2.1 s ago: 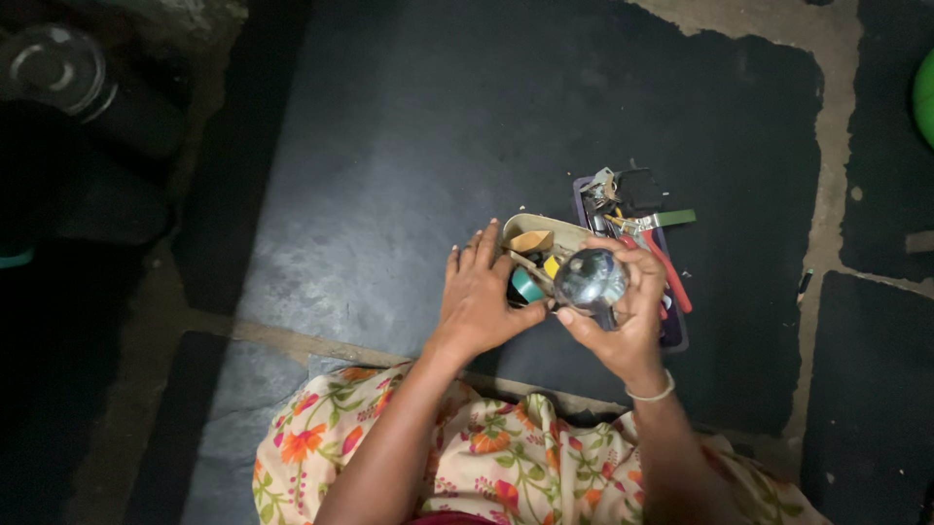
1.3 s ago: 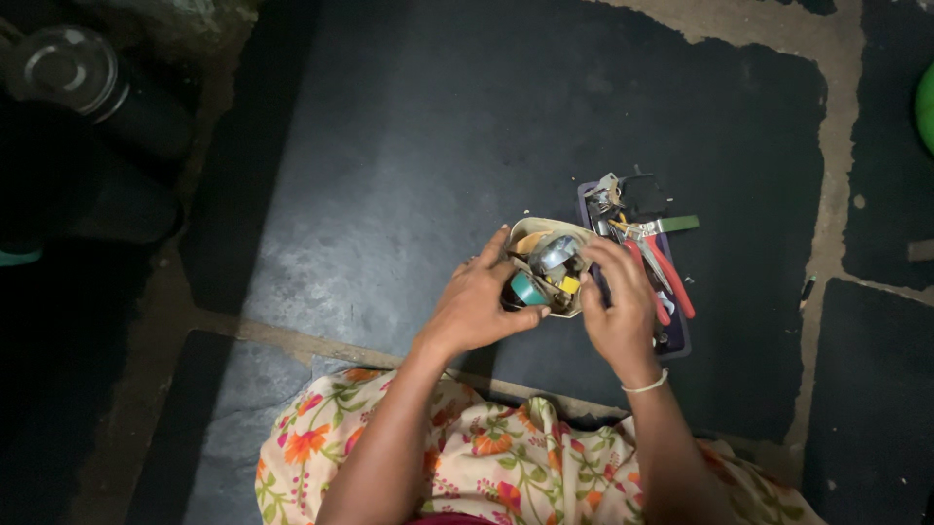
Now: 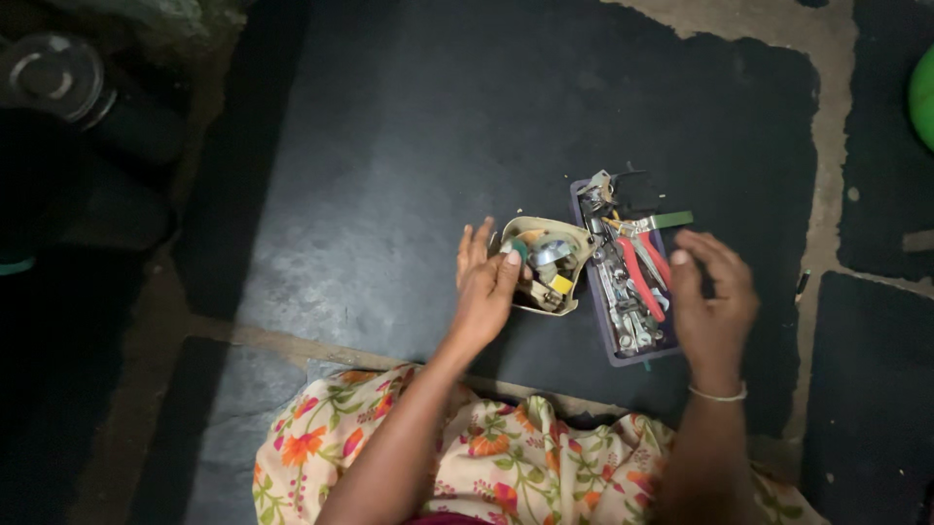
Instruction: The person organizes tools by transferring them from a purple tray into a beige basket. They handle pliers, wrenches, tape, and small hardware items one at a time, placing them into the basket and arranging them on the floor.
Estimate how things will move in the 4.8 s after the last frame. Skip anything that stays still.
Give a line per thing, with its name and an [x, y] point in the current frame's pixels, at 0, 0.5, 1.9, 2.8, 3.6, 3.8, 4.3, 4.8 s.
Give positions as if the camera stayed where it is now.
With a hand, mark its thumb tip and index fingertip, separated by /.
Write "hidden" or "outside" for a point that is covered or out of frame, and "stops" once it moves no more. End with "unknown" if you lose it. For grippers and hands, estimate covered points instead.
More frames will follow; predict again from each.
yellow-handled scissors: [613, 223] [613, 223] [650, 256] [551, 303] [550, 302] [558, 303] [606, 275] [583, 260]
left hand: [514, 259]/[522, 272] [521, 260]/[507, 251] [517, 257]/[512, 247] [513, 253]/[514, 244] [515, 255]/[516, 244] [517, 254]/[517, 242] [516, 254]/[516, 243] [546, 277]/[526, 234]
right hand: [681, 255]/[685, 240] [675, 264]/[681, 254] [702, 262]/[711, 262] [591, 300]/[585, 290] [586, 294]/[587, 281] [617, 306]/[616, 295] [662, 280]/[670, 275] [610, 270]/[617, 266]

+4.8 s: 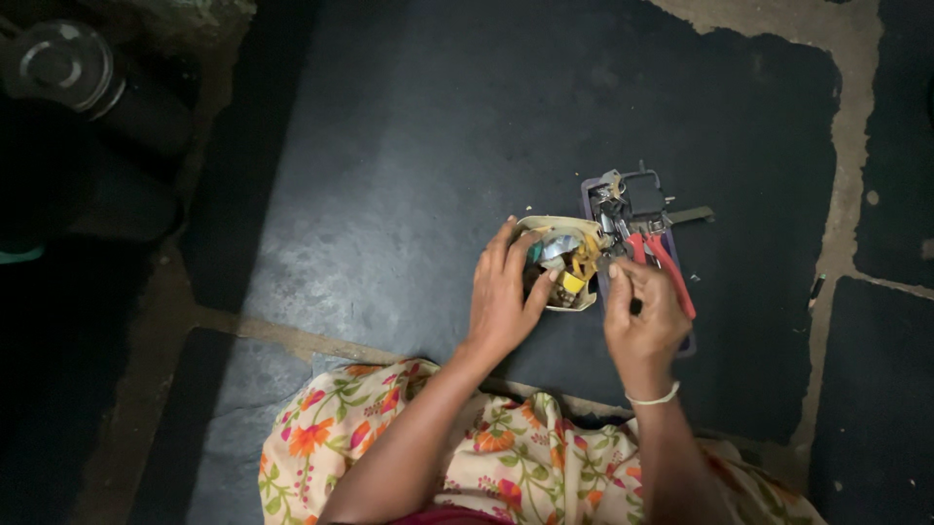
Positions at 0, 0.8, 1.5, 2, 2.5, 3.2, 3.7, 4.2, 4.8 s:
beige plastic basket: [558, 264] [555, 267] [554, 271] [557, 280] [560, 288] [558, 276] [558, 271] stops
yellow-handled scissors: [588, 257] [586, 258] [559, 304] [562, 302] [556, 311] [542, 305] [540, 304] [548, 291] [556, 302]
left hand: [551, 274]/[531, 231] [516, 253]/[516, 228] [500, 242]/[517, 231] [504, 245]/[526, 235] stops
right hand: [616, 267]/[623, 263] [609, 270]/[612, 259] [603, 301]/[600, 291] [621, 288]/[610, 282] [603, 306]/[599, 294] [556, 309]/[555, 299] [554, 301]/[553, 295] [573, 283]/[571, 278] [596, 317]/[593, 306]

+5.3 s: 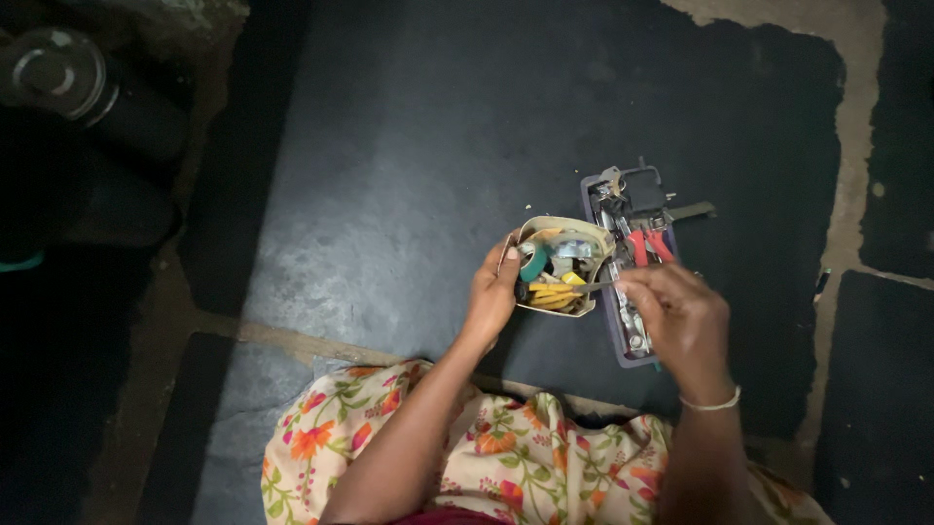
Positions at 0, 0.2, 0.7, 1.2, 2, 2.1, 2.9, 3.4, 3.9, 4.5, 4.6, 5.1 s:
beige plastic basket: [562, 265] [560, 267] [557, 267] [560, 266] [557, 267] [556, 267] [536, 255] stops
left hand: [513, 251]/[519, 233] [513, 250]/[518, 233] [510, 250]/[515, 233] [512, 250]/[514, 233] [507, 249]/[515, 234] [505, 247]/[513, 233] [484, 241]/[492, 225] stops
right hand: [622, 283]/[623, 280] [632, 303]/[634, 300] [620, 296]/[623, 291] [605, 291]/[609, 290] [686, 255]/[684, 255] [666, 258]/[664, 255] [617, 270]/[611, 250] [623, 266]/[627, 258] [634, 253]/[631, 243] [631, 264]/[629, 236] [637, 268]/[629, 240] [637, 270]/[627, 248]

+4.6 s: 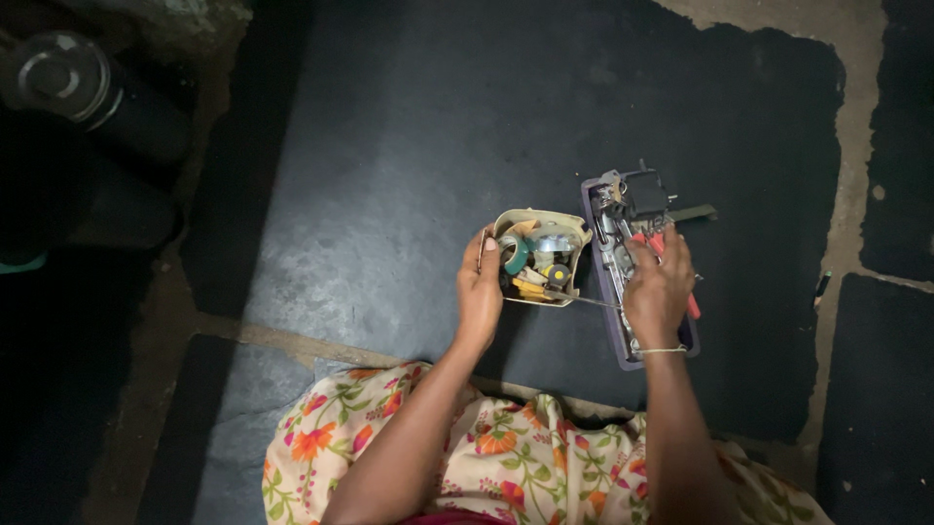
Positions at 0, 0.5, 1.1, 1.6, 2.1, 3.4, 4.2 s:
left hand: [489, 241]/[494, 226] [489, 241]/[491, 227] [492, 242]/[495, 227] [491, 242]/[493, 226] [495, 241]/[497, 225] [499, 244]/[496, 227] [608, 354]/[606, 336]
right hand: [637, 270]/[629, 242] [637, 272]/[627, 250] [635, 257]/[642, 248] [661, 267]/[659, 262] [653, 310]/[645, 309] [672, 307]/[670, 313] [662, 283]/[676, 285]

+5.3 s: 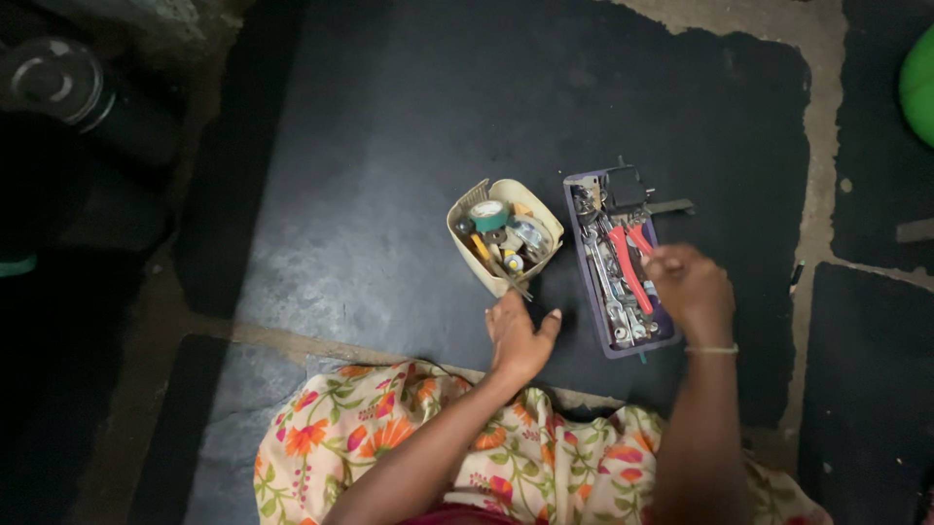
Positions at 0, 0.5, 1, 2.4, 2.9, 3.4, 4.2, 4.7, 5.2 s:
black charger plug: [625, 187] [624, 189] [679, 177] hidden [704, 277] stops
flat USB light strip: [664, 207] hidden hidden [704, 170] [533, 217] [492, 222] stops
left hand: [555, 315]/[524, 286] [565, 344]/[554, 304] [555, 348]/[547, 308] [551, 347]/[544, 304] [555, 345]/[545, 300] [551, 341]/[543, 301] [556, 328]/[554, 282] [556, 328]/[554, 288] [555, 312]/[552, 279]
right hand: [647, 260]/[660, 253] [608, 210]/[644, 165] [665, 204]/[699, 157] [689, 190]/[699, 174] [522, 261]/[523, 251] [561, 258]/[554, 254] [631, 286]/[637, 265] [627, 265]/[636, 263] [691, 263]/[687, 259]

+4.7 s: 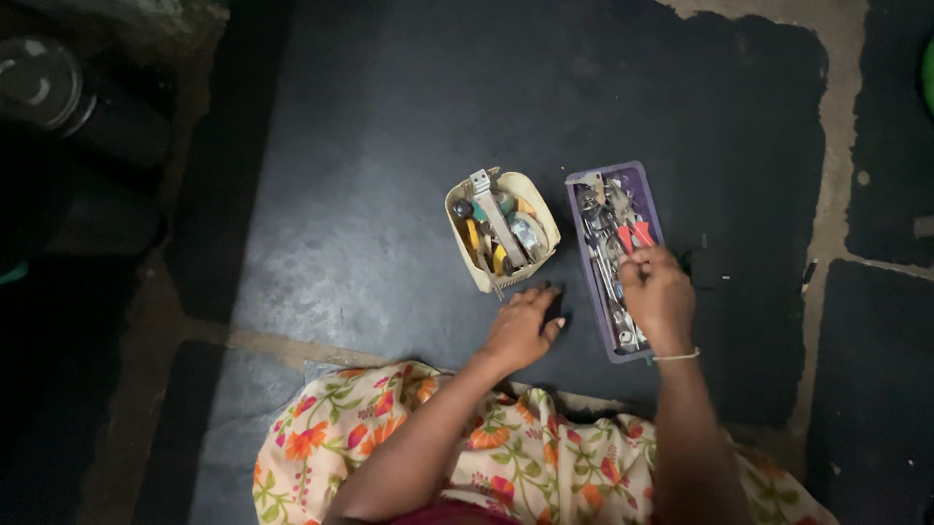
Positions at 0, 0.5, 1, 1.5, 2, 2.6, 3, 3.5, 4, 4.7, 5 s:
beige plastic basket: [502, 229] [502, 229] [502, 229] [502, 229] [502, 229] [502, 229] [502, 229] [506, 233] [480, 218] [459, 208] [459, 208]
dark-framed eyeglasses: hidden [669, 252] [595, 315] [574, 280] [586, 287] [574, 288] [572, 290] [565, 312] [548, 284] stops
left hand: [557, 324]/[554, 285] [555, 308]/[552, 275] [563, 289]/[579, 296] [570, 301]/[587, 299] [580, 309]/[600, 303] [571, 304]/[581, 297] [568, 301]/[579, 297] [553, 308]/[540, 273] [538, 297]/[517, 260] [541, 292]/[537, 264] [544, 297]/[542, 275]
right hand: [627, 261]/[636, 259] [692, 258]/[687, 254] [602, 331]/[609, 341] [619, 287]/[625, 269] [612, 269]/[614, 258] [576, 294]/[587, 272] [572, 296]/[577, 295] [566, 315]/[572, 316] [604, 283]/[599, 279] [614, 296]/[628, 300] [611, 299]/[630, 305]

